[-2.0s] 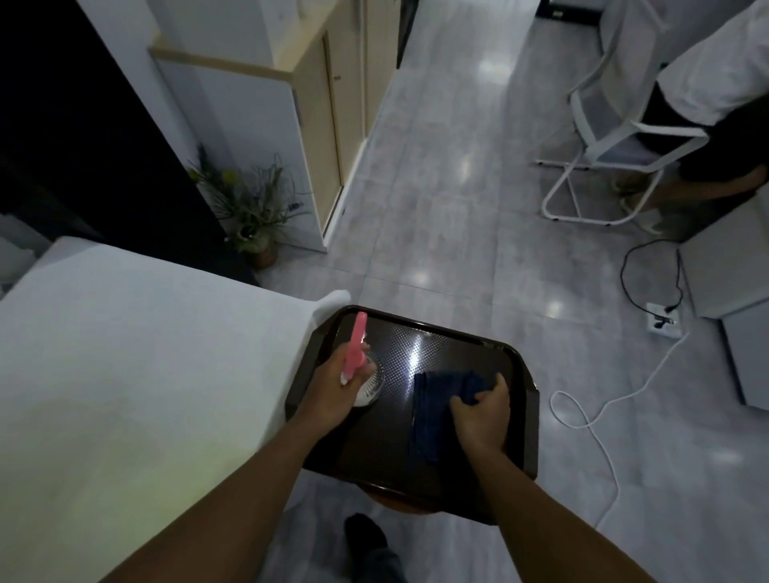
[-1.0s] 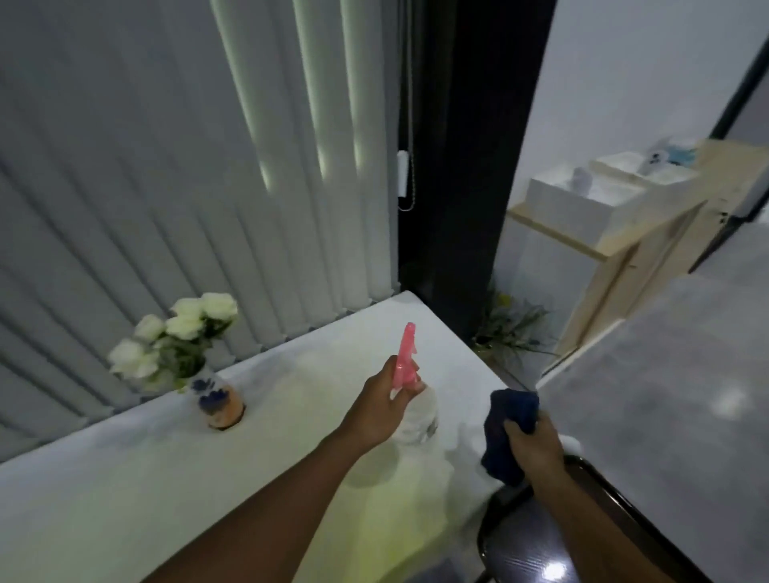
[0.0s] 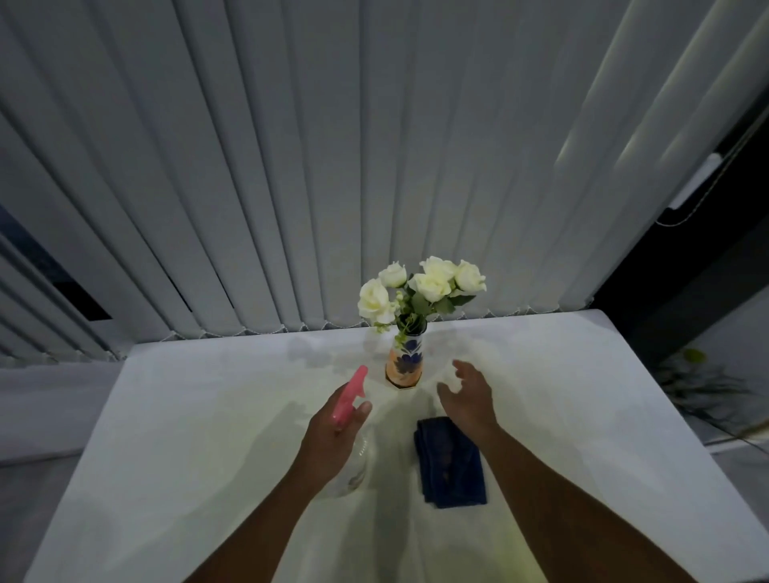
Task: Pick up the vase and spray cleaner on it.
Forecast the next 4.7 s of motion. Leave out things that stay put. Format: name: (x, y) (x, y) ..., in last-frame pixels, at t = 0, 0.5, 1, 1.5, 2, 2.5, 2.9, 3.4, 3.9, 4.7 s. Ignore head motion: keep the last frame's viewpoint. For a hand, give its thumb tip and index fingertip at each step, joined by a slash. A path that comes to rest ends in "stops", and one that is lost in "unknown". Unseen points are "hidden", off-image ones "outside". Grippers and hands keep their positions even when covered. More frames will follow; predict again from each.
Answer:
clear spray bottle with pink trigger: (346, 447) (335, 454) (357, 389) (365, 382) (310, 367) (288, 360) (353, 391) (368, 406) (318, 417) (305, 428)
blue-patterned vase with white roses: (408, 344) (406, 341) (416, 228) (421, 184) (433, 186) (428, 185) (394, 183) (384, 201) (406, 307) (403, 348)
left hand: (367, 401)/(365, 370) (348, 396)/(358, 386) (359, 289)/(374, 321) (371, 273)/(384, 312) (310, 258)/(341, 281) (294, 256)/(335, 263) (354, 273)/(369, 303) (364, 303)/(377, 330) (344, 375)/(335, 357) (319, 415)/(306, 379)
right hand: (436, 381)/(452, 360) (400, 332)/(412, 321) (405, 193)/(419, 187) (409, 134)/(428, 136) (432, 150)/(432, 139) (421, 145)/(423, 136) (364, 127)/(397, 130) (358, 153)/(392, 151) (384, 285)/(406, 276) (391, 339)/(405, 332)

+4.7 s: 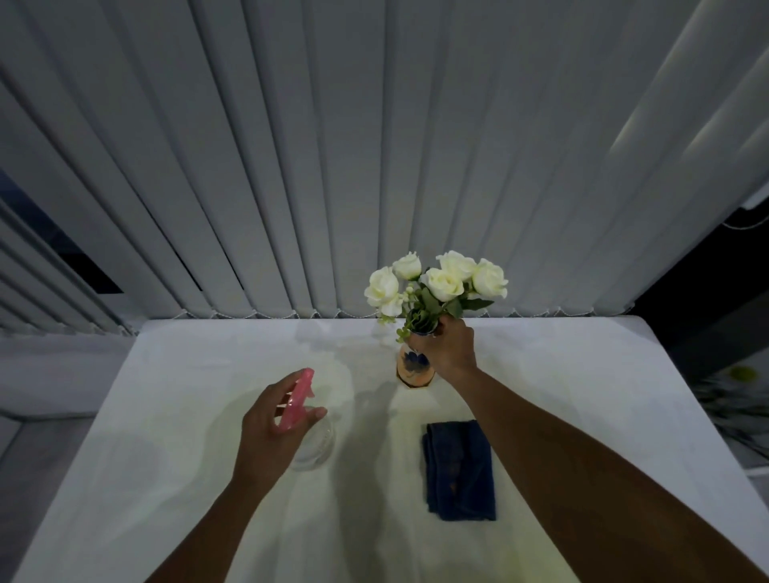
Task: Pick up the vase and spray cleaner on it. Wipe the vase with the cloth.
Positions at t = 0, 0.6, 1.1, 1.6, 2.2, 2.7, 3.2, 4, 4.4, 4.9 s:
dark blue cloth: (459, 470) (459, 470) (483, 454) (551, 370) (540, 169) (557, 187) (582, 162) (500, 281) (570, 251) (558, 202)
blue-patterned vase with white roses: (417, 349) (421, 343) (424, 344) (430, 304) (429, 200) (446, 179) (455, 151) (457, 130) (456, 134) (454, 158)
left hand: (321, 416)/(309, 377) (419, 376)/(405, 355) (436, 335)/(416, 325) (441, 273)/(415, 287) (467, 94)/(431, 141) (502, 64)/(450, 126) (516, 18)/(467, 76) (516, 15)/(485, 34) (518, 18)/(477, 51) (502, 66)/(479, 79)
right hand: (404, 339)/(421, 332) (480, 438)/(492, 435) (455, 448)/(469, 448) (502, 333)/(502, 339) (450, 245)/(445, 190) (441, 255)/(419, 189) (491, 231)/(496, 148) (483, 215)/(454, 206) (470, 235)/(468, 211) (497, 182)/(461, 186)

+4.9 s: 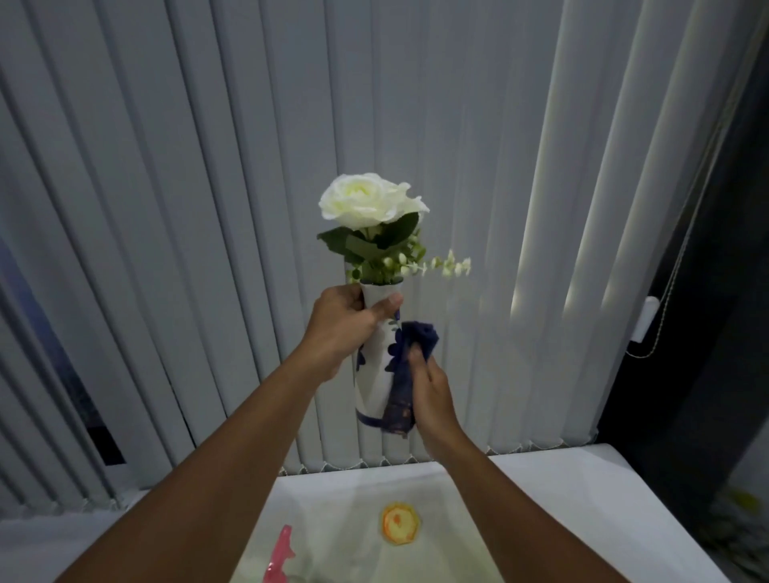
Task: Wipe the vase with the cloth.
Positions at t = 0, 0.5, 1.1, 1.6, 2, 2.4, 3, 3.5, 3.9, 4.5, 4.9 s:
dark blue cloth: (406, 373) (403, 388) (403, 392) (394, 419) (412, 355) (388, 388) (402, 377) (390, 452) (410, 424) (386, 441) (412, 402)
blue-patterned vase with white roses: (380, 341) (381, 336) (380, 347) (381, 339) (383, 361) (375, 345) (382, 346) (384, 358) (382, 367) (376, 360) (383, 394)
left hand: (396, 296)/(389, 298) (405, 294)/(384, 302) (394, 308)/(390, 302) (397, 291)/(383, 289) (403, 315)/(391, 315) (391, 299)/(368, 311) (405, 297)/(383, 310) (400, 308)/(393, 307) (394, 321)/(384, 327) (378, 311)/(366, 329) (396, 359)/(375, 375)
right hand: (413, 351)/(393, 354) (416, 365)/(399, 364) (409, 357)/(389, 366) (415, 377)/(397, 380) (409, 346)/(397, 350) (387, 410)/(383, 372) (411, 376)/(399, 355) (399, 380)/(373, 398) (413, 378)/(398, 390) (409, 397)/(383, 409) (417, 399)/(412, 406)

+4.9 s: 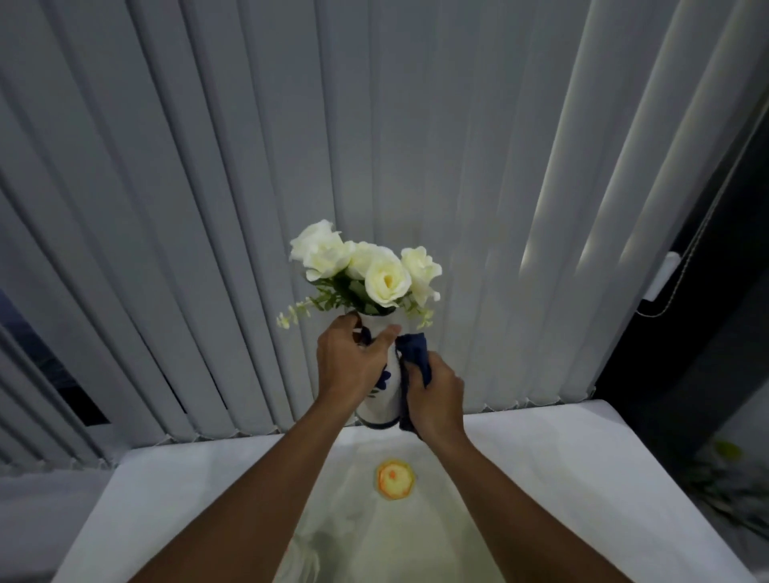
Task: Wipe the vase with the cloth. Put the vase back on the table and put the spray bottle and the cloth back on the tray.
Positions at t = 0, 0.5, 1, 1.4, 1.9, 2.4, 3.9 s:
clear spray bottle with pink trigger: (298, 563) (298, 563) (298, 563) (298, 563) (298, 563) (277, 545) outside
dark blue cloth: (411, 367) (442, 497) (460, 548) (459, 551) (440, 556) (420, 564) outside
blue-patterned vase with white roses: (380, 358) (389, 410) (395, 450) (399, 454) (395, 452) (395, 452) hidden
left hand: (394, 322)/(371, 338) (397, 382)/(373, 392) (410, 427)/(384, 427) (420, 436)/(395, 429) (315, 461)/(333, 464) (298, 555)/(300, 516) outside
right hand: (417, 364)/(411, 371) (444, 476)/(432, 472) (460, 520)/(458, 531) (457, 522)/(456, 534) (436, 535)/(430, 525) (418, 545)/(413, 537) outside

